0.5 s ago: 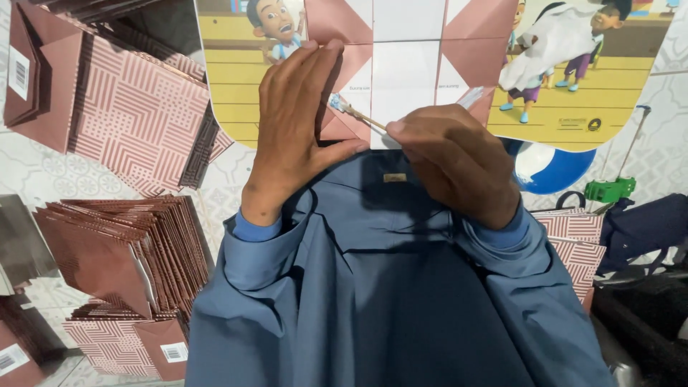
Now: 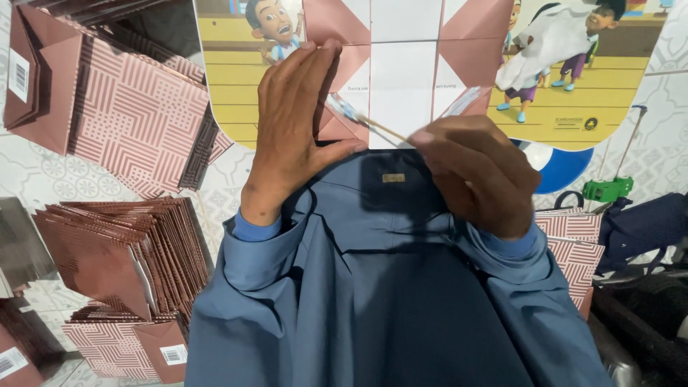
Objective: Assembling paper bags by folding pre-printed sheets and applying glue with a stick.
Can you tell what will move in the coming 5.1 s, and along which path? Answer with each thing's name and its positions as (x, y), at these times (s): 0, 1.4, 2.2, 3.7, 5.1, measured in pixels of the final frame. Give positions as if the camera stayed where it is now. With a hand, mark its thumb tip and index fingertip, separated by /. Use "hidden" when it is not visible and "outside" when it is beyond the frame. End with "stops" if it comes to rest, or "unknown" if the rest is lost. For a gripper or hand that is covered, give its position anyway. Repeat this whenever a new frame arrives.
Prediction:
pink patterned paper bag: (403, 67) (423, 52) (413, 35) (402, 42) (401, 47)
left hand: (378, 152)/(332, 52) (376, 137)/outside (376, 60)/outside (382, 85)/(379, 27) (379, 85)/(382, 33)

